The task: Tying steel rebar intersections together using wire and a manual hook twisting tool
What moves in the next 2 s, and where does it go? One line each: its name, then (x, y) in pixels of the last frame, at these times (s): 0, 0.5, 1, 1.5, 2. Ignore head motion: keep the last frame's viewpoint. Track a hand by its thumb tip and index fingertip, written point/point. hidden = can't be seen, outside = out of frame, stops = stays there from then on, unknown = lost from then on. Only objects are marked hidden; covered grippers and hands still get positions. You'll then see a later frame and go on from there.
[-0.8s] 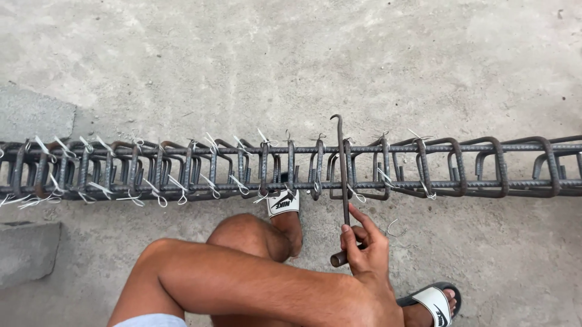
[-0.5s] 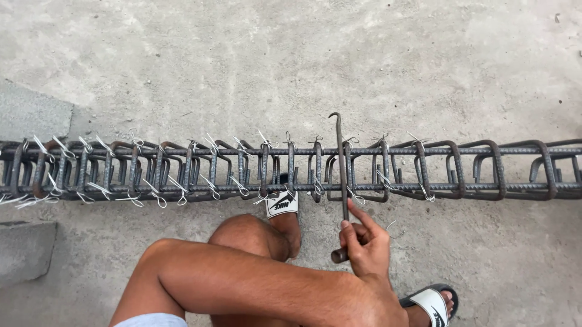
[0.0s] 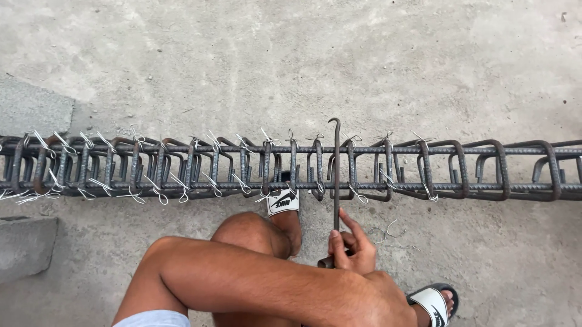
steel rebar tying hook tool: (336, 193) (342, 189) (410, 186) (550, 154) (514, 156)
left hand: (357, 270)/(358, 257) (366, 265)/(367, 247) outside (447, 113)/(444, 121) (428, 80)/(413, 99)
right hand: (331, 233)/(342, 208) (334, 234)/(345, 211) (400, 232)/(417, 210) (550, 199)/(562, 174) (494, 204)/(512, 176)

